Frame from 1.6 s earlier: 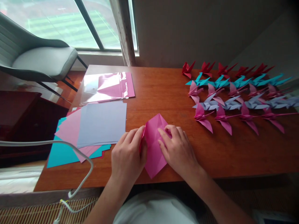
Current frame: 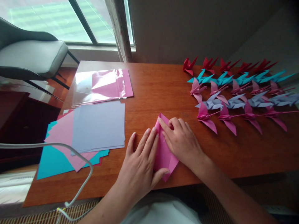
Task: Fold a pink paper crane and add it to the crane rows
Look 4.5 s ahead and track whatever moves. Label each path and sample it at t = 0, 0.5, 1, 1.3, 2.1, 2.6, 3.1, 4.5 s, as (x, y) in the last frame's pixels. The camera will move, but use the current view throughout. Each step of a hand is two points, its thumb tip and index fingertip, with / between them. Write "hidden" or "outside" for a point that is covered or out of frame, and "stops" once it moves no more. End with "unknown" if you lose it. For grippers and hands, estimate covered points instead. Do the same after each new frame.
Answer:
left hand: (168, 167)/(161, 135) (172, 170)/(162, 137) (173, 169)/(162, 136) (174, 169)/(163, 136) (174, 169)/(163, 139) (173, 169)/(163, 139) stops

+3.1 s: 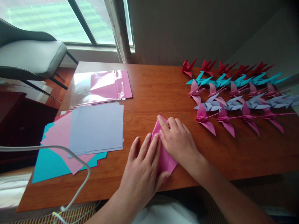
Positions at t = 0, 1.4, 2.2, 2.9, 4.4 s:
right hand: (162, 132)/(159, 116) (162, 130)/(159, 115) (162, 128)/(159, 115) (162, 128)/(158, 114) (158, 126)/(157, 116)

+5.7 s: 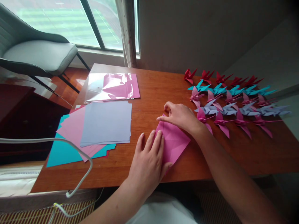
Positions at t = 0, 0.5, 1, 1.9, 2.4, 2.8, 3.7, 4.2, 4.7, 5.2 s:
creased pink origami sheet: (169, 142) (169, 142) (169, 142) (168, 145) (169, 145) (167, 145) (166, 146) (164, 148) (164, 149) (161, 151)
left hand: (171, 158)/(165, 137) (170, 156)/(164, 137) (170, 157)/(164, 138) (158, 152)/(164, 138) (159, 154)/(163, 139) (154, 150)/(162, 136) (155, 137)/(159, 133) (154, 138)/(158, 126) (154, 139)/(159, 127) (153, 133)/(152, 123)
right hand: (159, 118)/(166, 112) (158, 124)/(162, 113) (162, 112)/(164, 108) (159, 124)/(166, 117) (161, 119)/(164, 115) (164, 113)/(164, 115) (172, 131)/(172, 134) (172, 138)/(173, 138) (174, 140)/(174, 138) (175, 144)/(169, 135)

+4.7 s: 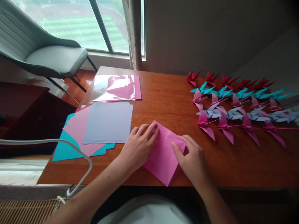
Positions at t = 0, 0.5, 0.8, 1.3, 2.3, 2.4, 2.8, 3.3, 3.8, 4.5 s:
creased pink origami sheet: (163, 151) (159, 153) (158, 154) (157, 155) (157, 154) (157, 155) (157, 155) (158, 155) (162, 155) (162, 154)
left hand: (154, 141)/(159, 129) (153, 134)/(153, 125) (153, 134)/(153, 123) (151, 133)/(153, 123) (152, 134)/(152, 123) (152, 134)/(152, 123) (152, 137)/(153, 127) (153, 154)/(160, 140) (158, 156)/(162, 142) (160, 158)/(162, 143)
right hand: (174, 143)/(174, 141) (175, 148)/(169, 137) (174, 150)/(163, 141) (170, 153)/(159, 145) (169, 153)/(158, 145) (170, 153)/(158, 146) (169, 153)/(158, 146) (166, 161)/(159, 145) (158, 128)/(160, 129) (160, 131)/(164, 130)

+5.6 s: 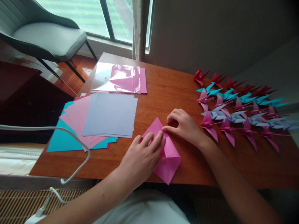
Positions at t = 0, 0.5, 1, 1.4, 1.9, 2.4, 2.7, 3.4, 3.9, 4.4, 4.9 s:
creased pink origami sheet: (165, 151) (165, 151) (165, 151) (165, 151) (165, 152) (164, 151) (165, 150) (161, 148) (159, 148) (158, 149) (162, 150)
left hand: (164, 154)/(165, 138) (163, 154)/(165, 139) (163, 155)/(166, 138) (163, 155)/(166, 139) (161, 154)/(167, 138) (156, 154)/(162, 143) (155, 150)/(160, 141) (144, 129)/(144, 125) (158, 137)/(154, 127) (148, 145)/(155, 128) (166, 161)/(162, 135)
right hand: (163, 127)/(170, 125) (162, 122)/(167, 122) (158, 115)/(163, 117) (168, 134)/(173, 131) (156, 109)/(159, 111) (169, 139)/(170, 125) (176, 130)/(173, 122) (165, 139)/(161, 130) (164, 139)/(160, 129) (162, 142)/(160, 129) (165, 137)/(162, 126)

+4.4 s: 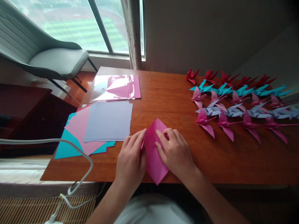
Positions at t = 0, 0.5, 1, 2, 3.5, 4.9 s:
creased pink origami sheet: (154, 150) (158, 150) (159, 150) (161, 152) stops
left hand: (143, 146)/(149, 129) (163, 161)/(157, 136) (166, 170)/(159, 140) stops
right hand: (158, 143)/(156, 131) (161, 138)/(157, 127) (161, 136)/(156, 124) (159, 133)/(157, 121) stops

